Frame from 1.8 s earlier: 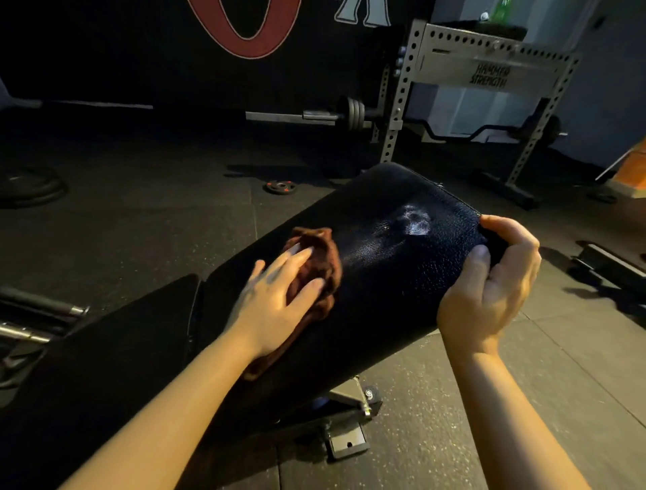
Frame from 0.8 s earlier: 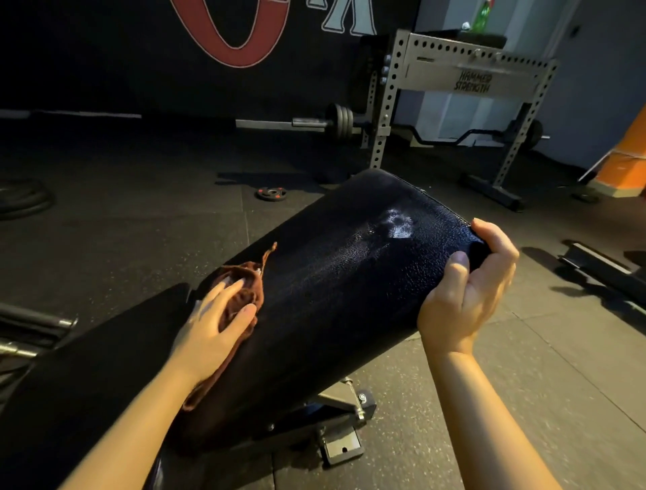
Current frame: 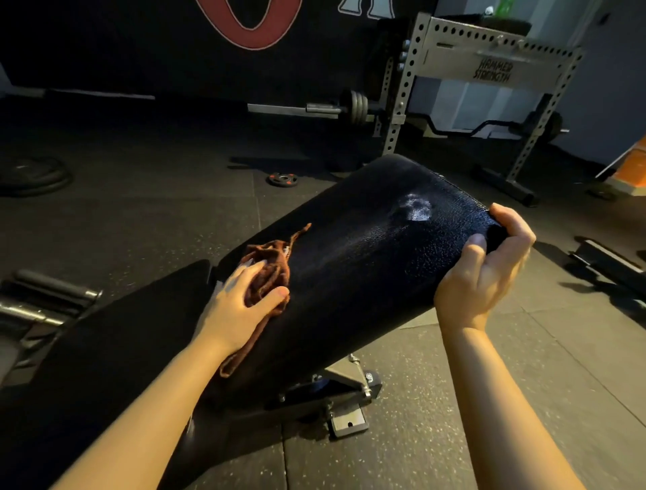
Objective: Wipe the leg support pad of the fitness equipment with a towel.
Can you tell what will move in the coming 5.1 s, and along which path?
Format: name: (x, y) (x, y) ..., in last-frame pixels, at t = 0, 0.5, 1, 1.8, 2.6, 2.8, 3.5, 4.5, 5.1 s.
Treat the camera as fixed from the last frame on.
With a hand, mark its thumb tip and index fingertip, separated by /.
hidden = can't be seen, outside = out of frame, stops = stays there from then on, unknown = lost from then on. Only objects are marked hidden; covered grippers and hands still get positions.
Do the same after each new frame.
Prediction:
brown towel: (268, 281) (265, 260) (309, 271) (272, 295) (355, 230) (454, 213) (391, 190) (477, 221) (428, 197)
left hand: (285, 289)/(266, 260) (266, 205)/(273, 201) (312, 268)/(308, 243) (277, 270)/(269, 248) (355, 210)/(354, 191) (453, 194)/(464, 169) (382, 178)/(381, 159) (467, 197)/(463, 168) (415, 182)/(414, 159)
right hand: (471, 241)/(490, 212) (477, 243)/(489, 216) (477, 244)/(485, 223) (476, 238)/(479, 221) (476, 240)/(478, 219) (478, 237)/(486, 217) (478, 237)/(503, 214) (511, 252)/(517, 225) (497, 242)/(507, 220)

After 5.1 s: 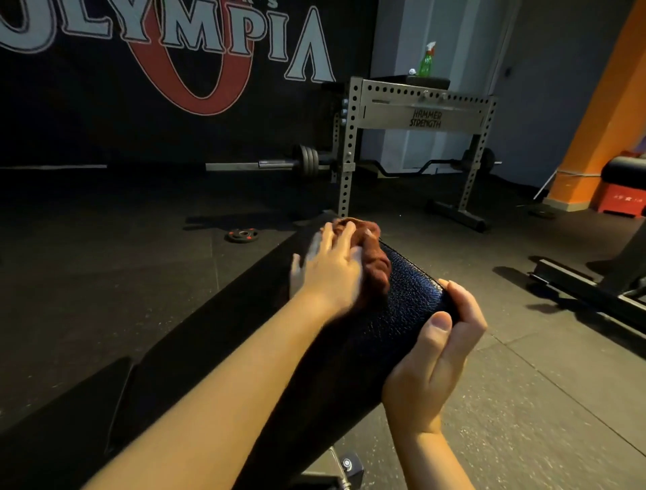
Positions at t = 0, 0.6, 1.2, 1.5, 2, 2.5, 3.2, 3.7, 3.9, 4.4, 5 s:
brown towel: (368, 258) (323, 245) (429, 264) (322, 315) (385, 285) (247, 413) (183, 475) (405, 319) (397, 295) (367, 347) (320, 381)
left hand: (351, 245)/(348, 219) (309, 239)/(300, 223) (408, 230)/(412, 217) (298, 307)/(296, 270) (355, 266)/(352, 236) (213, 400)/(216, 347) (147, 462)/(156, 409) (383, 302)/(383, 257) (381, 272)/(379, 237) (351, 313)/(341, 270) (299, 356)/(298, 306)
right hand: (441, 316)/(448, 286) (443, 317)/(449, 287) (446, 320)/(451, 290) (448, 325)/(450, 293) (448, 327)/(449, 295) (417, 331)/(462, 300) (439, 344)/(472, 309) (498, 316)/(459, 304) (451, 299)/(446, 300) (495, 299)/(445, 297) (397, 321)/(441, 287)

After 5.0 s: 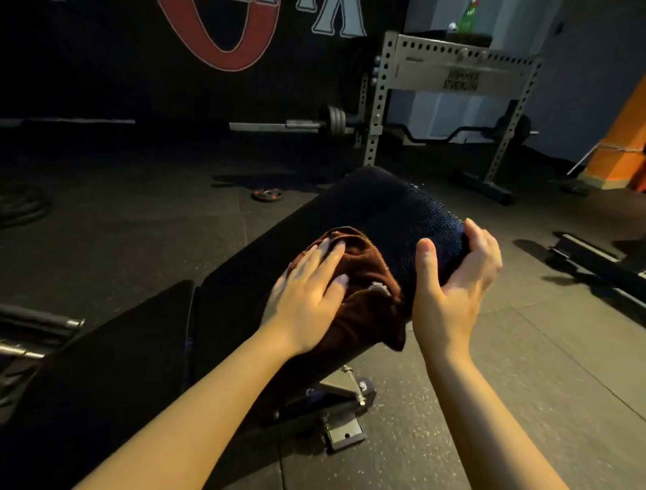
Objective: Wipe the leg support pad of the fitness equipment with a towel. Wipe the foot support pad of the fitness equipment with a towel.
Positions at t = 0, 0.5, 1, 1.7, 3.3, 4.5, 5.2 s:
brown towel: (358, 293) (249, 359) (274, 282) outside outside outside outside
left hand: (343, 272)/(342, 235) (229, 337)/(225, 306) (260, 297)/(268, 246) outside outside outside outside
right hand: (428, 241)/(466, 221) (425, 258)/(466, 236) (411, 252)/(440, 231) outside outside outside (185, 2)/(193, 4)

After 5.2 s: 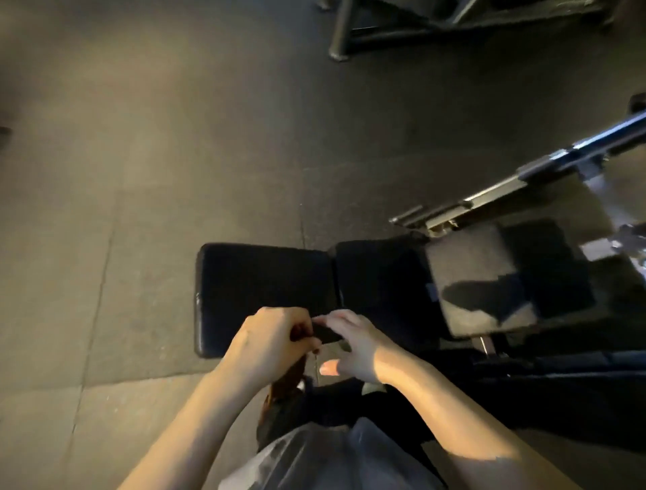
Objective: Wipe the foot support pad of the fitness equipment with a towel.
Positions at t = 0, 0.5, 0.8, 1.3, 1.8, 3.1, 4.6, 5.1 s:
brown towel: (290, 369) (263, 417) (229, 395) (227, 320) (214, 329) (186, 362) (220, 341) (217, 334)
left hand: (322, 334)/(318, 329) (240, 441)/(233, 438) (186, 399)/(188, 401) (168, 370)/(165, 363) (161, 372)/(164, 365) (180, 376)/(184, 360) (170, 378)/(173, 370) (155, 351)/(162, 344)
right hand: (325, 361)/(312, 315) (285, 402)/(291, 405) (236, 360)/(238, 360) (204, 358)/(199, 350) (184, 326)/(190, 326) (193, 358)/(191, 368) (183, 328)/(198, 322) (216, 361)/(220, 363)

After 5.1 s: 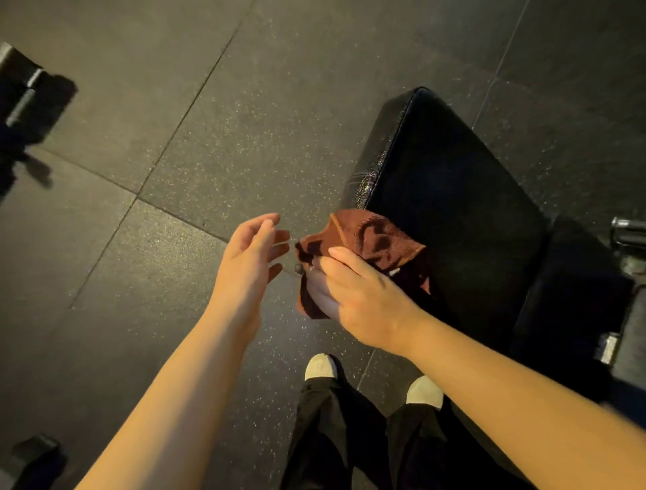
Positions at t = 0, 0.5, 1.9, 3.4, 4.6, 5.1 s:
brown towel: (363, 248) (387, 264) (439, 275) (381, 250) (505, 378) (504, 369)
left hand: (271, 219)/(285, 212) (305, 223)/(350, 233) (321, 221)/(332, 205) (333, 267)/(328, 245) (496, 323)/(502, 301) unknown
right hand: (348, 292)/(341, 291) (368, 299)/(362, 254) (425, 281)/(458, 248) (345, 270)/(345, 241) (494, 403)/(519, 371) unknown

